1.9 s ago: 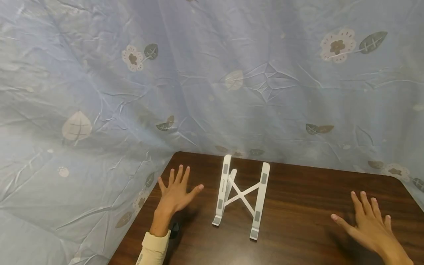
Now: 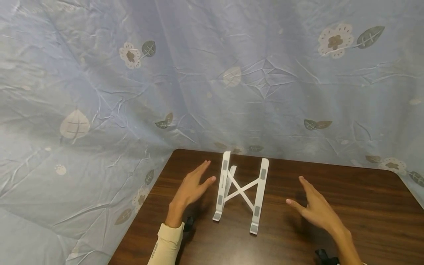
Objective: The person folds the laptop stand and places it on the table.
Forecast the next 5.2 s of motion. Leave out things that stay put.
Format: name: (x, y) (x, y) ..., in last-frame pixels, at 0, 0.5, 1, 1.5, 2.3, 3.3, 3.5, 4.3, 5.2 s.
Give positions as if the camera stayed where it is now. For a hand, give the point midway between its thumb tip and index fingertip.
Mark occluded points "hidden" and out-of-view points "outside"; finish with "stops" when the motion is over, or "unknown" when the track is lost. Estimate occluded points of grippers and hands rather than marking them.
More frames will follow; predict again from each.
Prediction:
left hand: (206, 167) (209, 168) (213, 169) (213, 169) (217, 172) (218, 177) stops
right hand: (284, 185) (275, 183) (266, 182) (258, 181) (255, 186) (255, 190) stops

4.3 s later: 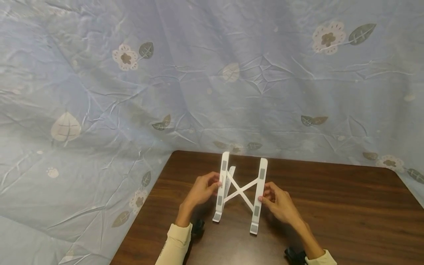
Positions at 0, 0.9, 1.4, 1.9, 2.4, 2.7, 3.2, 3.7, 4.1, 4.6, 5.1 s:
white folding laptop stand: (240, 191) (241, 189) (241, 189) (244, 189) (246, 188) (247, 188) (248, 188) (249, 188) (251, 190) stops
left hand: (215, 179) (217, 179) (218, 179) (221, 180) (224, 181) (226, 182) (229, 183) (232, 184) (235, 185) (237, 185) (239, 185)

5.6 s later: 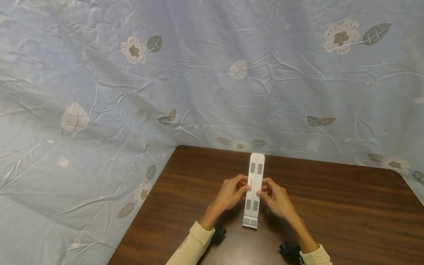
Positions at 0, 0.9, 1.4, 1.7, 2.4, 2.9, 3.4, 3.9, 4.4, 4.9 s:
left hand: (242, 182) (240, 179) (239, 176) (239, 174) (244, 155) (256, 156) (254, 159) (249, 157) (247, 157) (244, 158)
right hand: (250, 186) (253, 188) (251, 197) (249, 200) (239, 211) (230, 217) (233, 219) (240, 217) (247, 215) (254, 214)

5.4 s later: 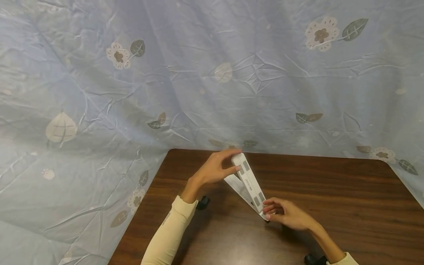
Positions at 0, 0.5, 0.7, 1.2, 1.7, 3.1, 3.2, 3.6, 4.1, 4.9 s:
left hand: (233, 159) (232, 160) (232, 160) (230, 160) (222, 159) (222, 171) (221, 172) (218, 174) (216, 179) (212, 187)
right hand: (256, 207) (260, 201) (261, 199) (265, 198) (266, 204) (264, 210) (264, 209) (264, 207) (265, 202) (266, 193)

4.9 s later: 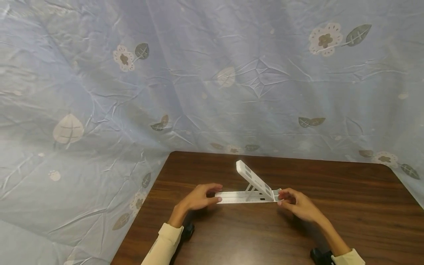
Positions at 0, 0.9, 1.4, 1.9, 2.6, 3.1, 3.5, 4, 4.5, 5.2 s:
white folding laptop stand: (253, 188) (253, 189) (253, 190) (253, 192) (254, 194) (255, 194) (255, 194) (257, 196) stops
left hand: (215, 190) (215, 201) (216, 206) (219, 211) (223, 217) (223, 206) (225, 205) (230, 214) (237, 220) (241, 223)
right hand: (269, 195) (267, 188) (265, 184) (262, 181) (261, 181) (267, 183) (266, 182) (264, 180) (261, 178) (257, 177)

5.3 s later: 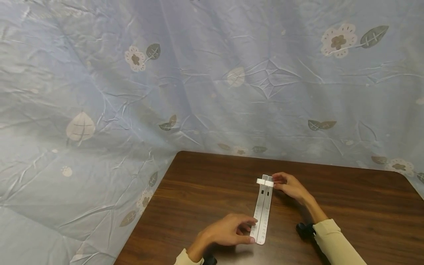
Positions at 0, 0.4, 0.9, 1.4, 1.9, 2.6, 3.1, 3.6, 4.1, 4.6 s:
left hand: (248, 227) (251, 229) (249, 221) (245, 200) (247, 189) (251, 182) (253, 180) stops

